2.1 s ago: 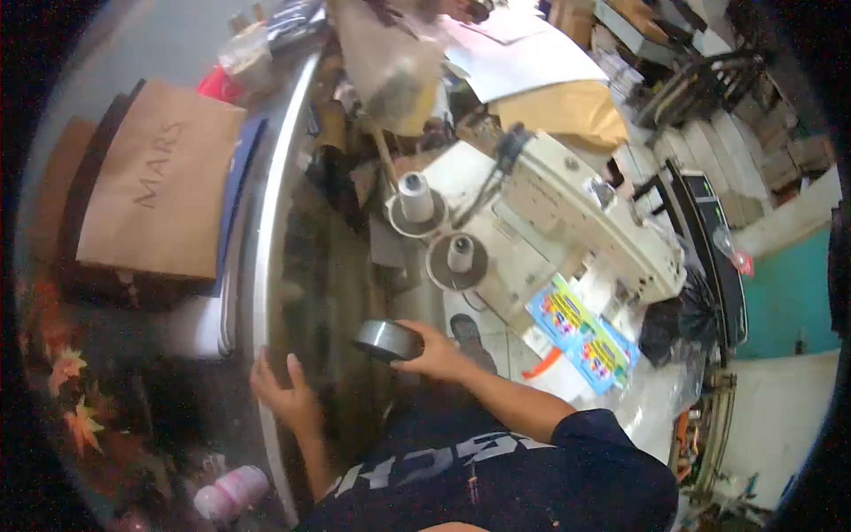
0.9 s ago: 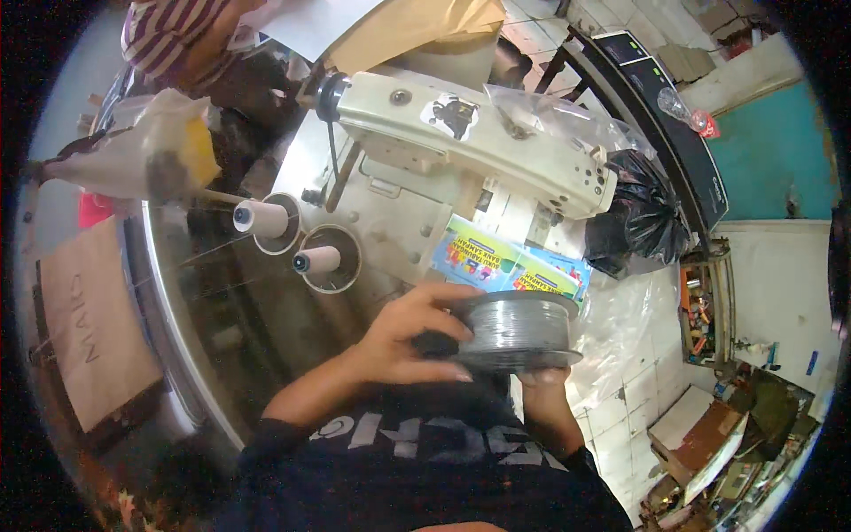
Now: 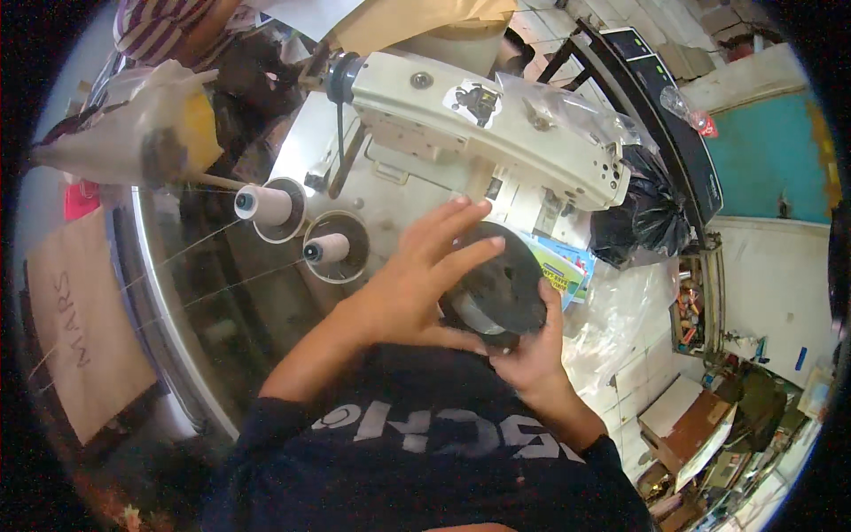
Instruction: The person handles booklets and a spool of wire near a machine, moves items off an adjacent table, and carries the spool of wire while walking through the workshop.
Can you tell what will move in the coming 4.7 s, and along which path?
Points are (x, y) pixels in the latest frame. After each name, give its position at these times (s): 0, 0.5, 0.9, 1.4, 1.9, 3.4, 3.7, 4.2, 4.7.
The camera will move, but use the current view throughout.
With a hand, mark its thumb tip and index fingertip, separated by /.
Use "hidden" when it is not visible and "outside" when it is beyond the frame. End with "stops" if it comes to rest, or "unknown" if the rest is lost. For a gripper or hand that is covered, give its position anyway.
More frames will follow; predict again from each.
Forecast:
spool of silver wire: (492, 282) (502, 285) (499, 285) (495, 286) (479, 289) (472, 297) (483, 291) (474, 283) (489, 254)
stack of colorful blue booklets: (561, 270) (561, 270) (561, 270) (561, 270) (561, 270) (561, 270) (519, 259) (523, 258) (531, 255)
left hand: (479, 330)/(484, 231) (477, 341)/(480, 283) (475, 340)/(469, 301) (465, 333)/(457, 296) (451, 329)/(448, 283) (433, 319)/(463, 288) (440, 322)/(466, 277) (430, 322)/(454, 265) (465, 303)/(450, 226)
right hand: (552, 286)/(511, 260) (552, 285)/(506, 268) (551, 288)/(503, 276) (552, 292)/(507, 285) (538, 290)/(491, 287) (511, 303)/(477, 289) (516, 290)/(538, 252) (547, 271)/(549, 247) (546, 269)/(559, 242)

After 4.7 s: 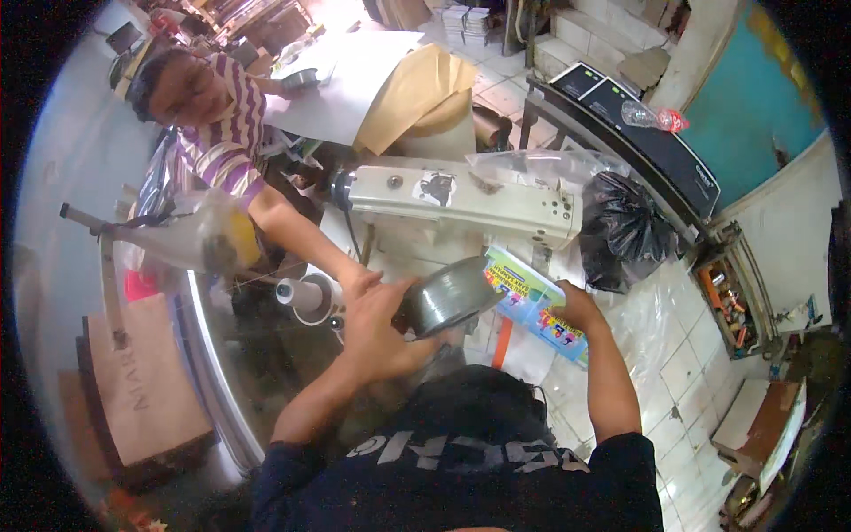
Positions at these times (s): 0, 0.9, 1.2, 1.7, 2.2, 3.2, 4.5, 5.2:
spool of silver wire: (452, 297) (414, 311) (408, 315) (413, 319) (431, 341) (432, 346) (330, 124) (321, 128)
stack of colorful blue booklets: (536, 306) (471, 292) stops
left hand: (441, 338)/(417, 281) (410, 334)/(399, 283) (405, 332)/(391, 280) (409, 343)/(389, 281) (427, 365)/(413, 308) (422, 361)/(416, 316) (380, 388)/(370, 379) (375, 396)/(367, 386)
right hand: (551, 314)/(558, 287) (422, 288)/(412, 274) (394, 274)/(389, 240) (395, 264)/(381, 228) (432, 310)/(429, 300) (457, 306)/(450, 270) (340, 141)/(342, 98) (326, 147)/(335, 111)

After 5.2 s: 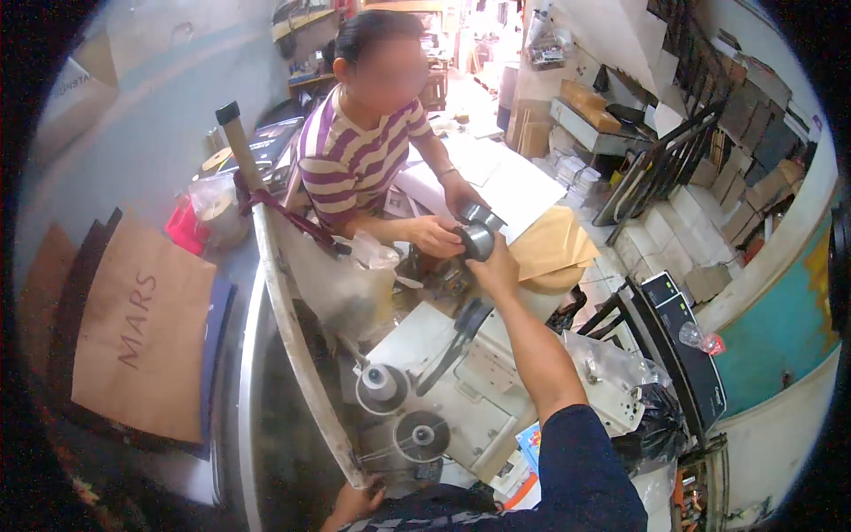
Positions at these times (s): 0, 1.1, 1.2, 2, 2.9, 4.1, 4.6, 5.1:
spool of silver wire: (476, 242) (475, 234) (475, 234) (477, 231) (579, 441) (482, 476) (494, 475) (507, 483)
stack of colorful blue booklets: (531, 446) (531, 446) (531, 446) (531, 446) (531, 446) (628, 502) (661, 508) (620, 520)
left hand: (386, 493)/(380, 479) (388, 494)/(382, 480) (389, 494)/(382, 481) (389, 491)/(384, 477) (452, 504)/(452, 473) (466, 460)/(467, 462) (495, 456)/(478, 472) (504, 464)/(499, 468)
right hand: (472, 262)/(497, 235) (474, 252)/(502, 226) (474, 253)/(501, 226) (475, 249)/(502, 222) (576, 473)/(610, 418) (628, 525)/(637, 507) outside/(653, 527) (628, 529)/(620, 526)

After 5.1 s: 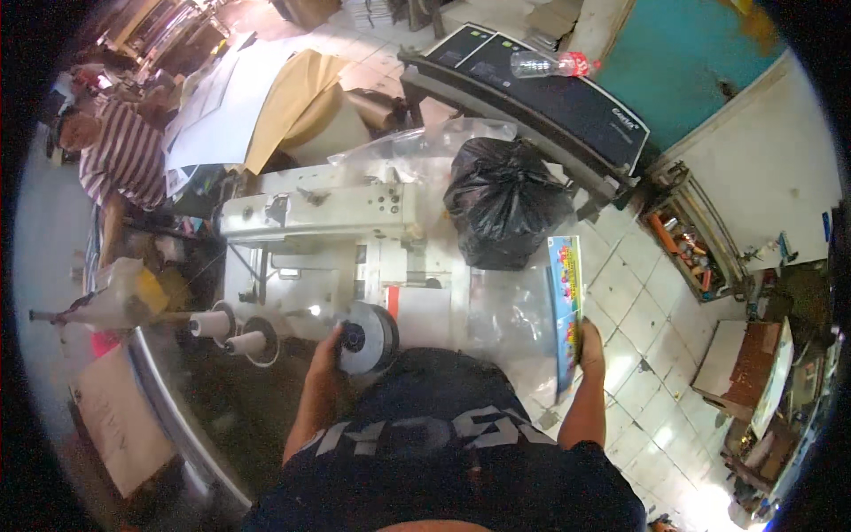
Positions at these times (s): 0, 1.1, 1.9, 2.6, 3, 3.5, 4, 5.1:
spool of silver wire: (364, 338) (342, 414) (341, 377) (354, 333) (392, 352) (444, 350) (511, 327) (580, 117)
stack of colorful blue booklets: (565, 313) (446, 301) stops
left hand: (336, 324)/(352, 326) (310, 398)/(324, 392) (325, 354)/(340, 361) (325, 308)/(343, 310) (368, 323)/(377, 319) (424, 336)/(441, 327) (503, 298)/(502, 287) (545, 301)/(549, 301)
right hand: (580, 323)/(570, 322) (443, 394)/(446, 377) (507, 393)/(515, 377) (465, 382)/(478, 373) (532, 367)/(542, 359) (624, 340)/(616, 333) (642, 288)/(637, 261) (594, 99)/(589, 106)

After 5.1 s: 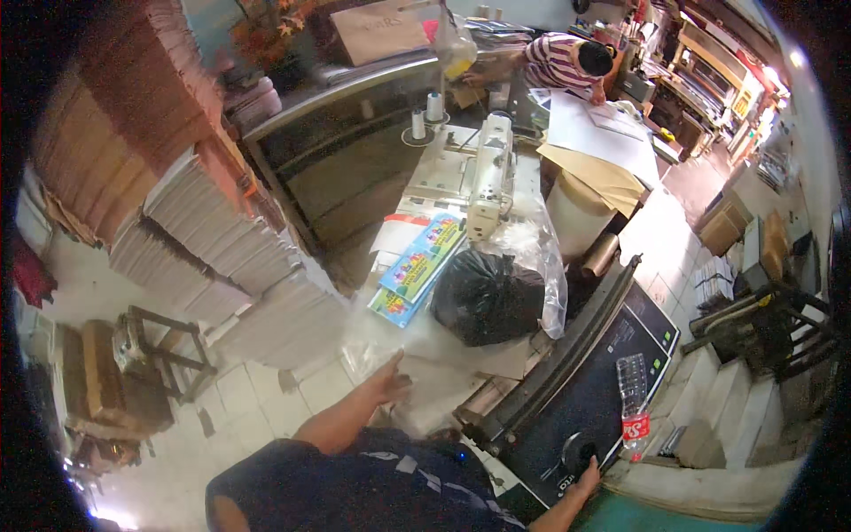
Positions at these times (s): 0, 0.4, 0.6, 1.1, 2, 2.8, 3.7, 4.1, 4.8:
spool of silver wire: (580, 455) (584, 447) (596, 461) stops
small brown tray of parts: hidden hidden hidden hidden hidden hidden (554, 152) (552, 184) (644, 367)
white sewing machine with its table: (472, 213) (472, 213) (487, 217) (470, 224) (471, 220) (481, 230) (471, 221) (468, 221) (462, 217)
left hand: (399, 352)/(398, 371) (382, 330)/(395, 332) (392, 337)/(407, 340) (391, 343)/(399, 334) (354, 326)/(366, 329) (356, 311)/(362, 321) (360, 363)/(368, 374) (367, 350)/(370, 355) (369, 323)/(374, 332)
right hand: (596, 454)/(589, 454) (604, 414)/(620, 420) (552, 355)/(561, 355) (545, 337)/(535, 339) (511, 360)/(502, 355) (508, 374)/(509, 369) (552, 158)/(553, 159) (540, 183)/(542, 186) (638, 360)/(647, 365)

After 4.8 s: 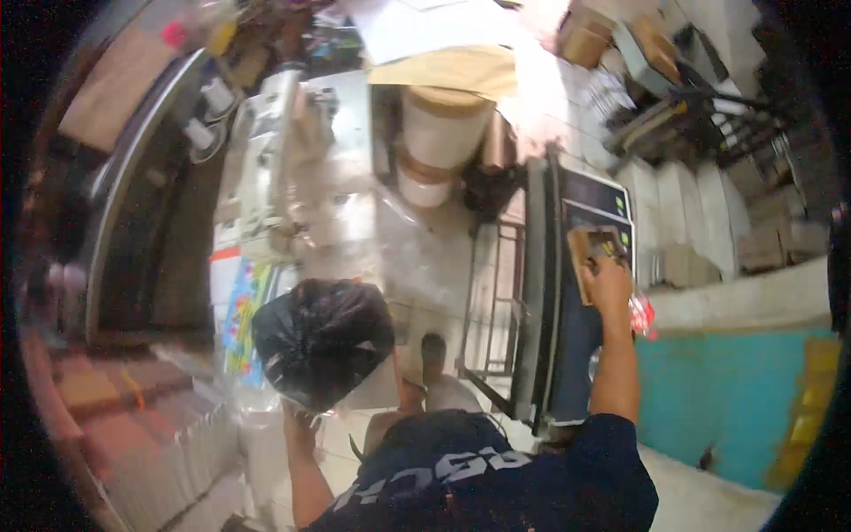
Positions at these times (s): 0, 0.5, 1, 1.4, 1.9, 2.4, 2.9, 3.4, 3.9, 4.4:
small brown tray of parts: (598, 255) (588, 311) (586, 299) hidden hidden hidden hidden (598, 321) (598, 321) hidden
white sewing machine with its table: (293, 206) (293, 205) (287, 203) (317, 204) (322, 198) (327, 197) (321, 194) (302, 206) (290, 214) (324, 202)
left hand: (285, 399)/(299, 394) (288, 399)/(300, 398) (250, 406)/(261, 406) (251, 384)/(259, 378) (245, 379)/(257, 378) (256, 384)/(269, 391) (267, 386)/(278, 386) (273, 404)/(286, 393) (270, 392)/(283, 381) (278, 404)/(290, 393)
right hand: (591, 265)/(604, 262) (573, 322)/(584, 313) (567, 310)/(582, 297) (414, 369)/(415, 364) (442, 369)/(437, 364) (418, 374)/(412, 370) (403, 378)/(402, 369) (362, 391)/(362, 382) (431, 262)/(435, 260) (389, 134)/(382, 152)

